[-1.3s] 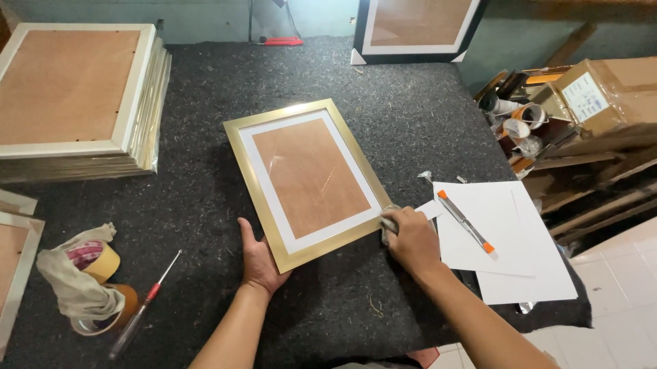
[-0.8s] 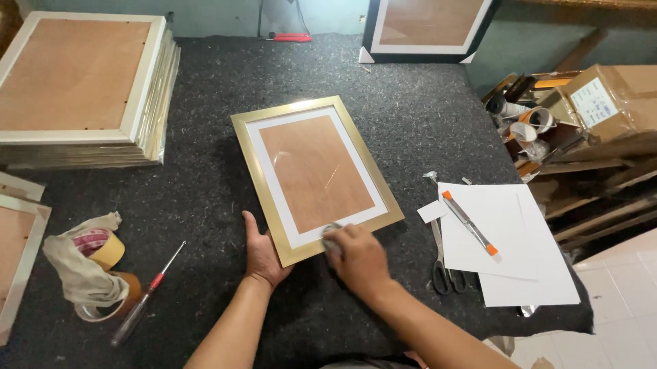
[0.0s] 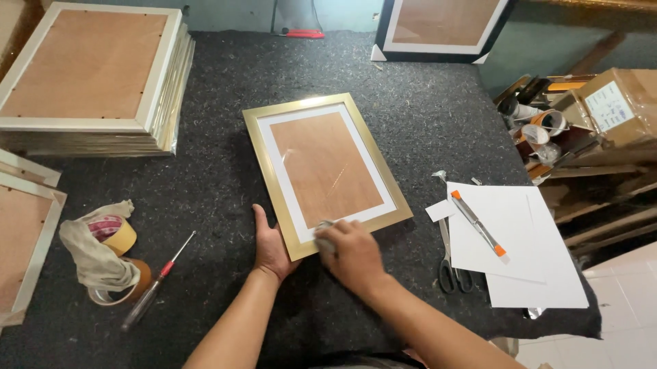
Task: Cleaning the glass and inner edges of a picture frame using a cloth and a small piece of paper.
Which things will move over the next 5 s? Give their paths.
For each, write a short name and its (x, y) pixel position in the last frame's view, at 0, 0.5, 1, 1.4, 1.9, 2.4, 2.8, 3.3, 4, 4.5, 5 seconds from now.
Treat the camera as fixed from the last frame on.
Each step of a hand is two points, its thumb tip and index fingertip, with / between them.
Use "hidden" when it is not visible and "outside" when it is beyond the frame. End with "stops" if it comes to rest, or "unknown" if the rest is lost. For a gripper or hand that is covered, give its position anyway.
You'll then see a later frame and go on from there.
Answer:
small grey cleaning cloth: (325, 238) (388, 219) (389, 223) (408, 218) (405, 216) (289, 254) (404, 220) (309, 244) (420, 219) (405, 218) (304, 239)
right hand: (325, 249)/(320, 236) (384, 230)/(380, 216) (388, 231)/(383, 217) (408, 216)/(406, 206) (403, 223)/(399, 211) (298, 270)/(286, 265) (400, 220)/(394, 207) (314, 254)/(302, 245) (416, 223)/(411, 210) (402, 222)/(397, 209) (305, 252)/(302, 245)

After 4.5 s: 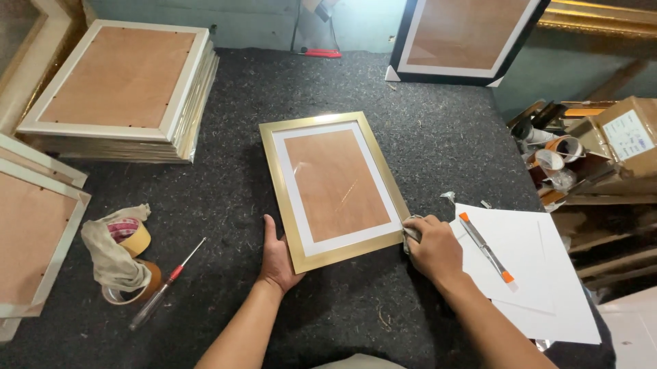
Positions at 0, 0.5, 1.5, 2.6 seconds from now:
small grey cleaning cloth: (411, 236) (310, 250) (305, 256) (340, 246)
right hand: (408, 240)/(403, 226) (311, 263)/(308, 257) (307, 268)/(302, 259) (339, 252)/(333, 243)

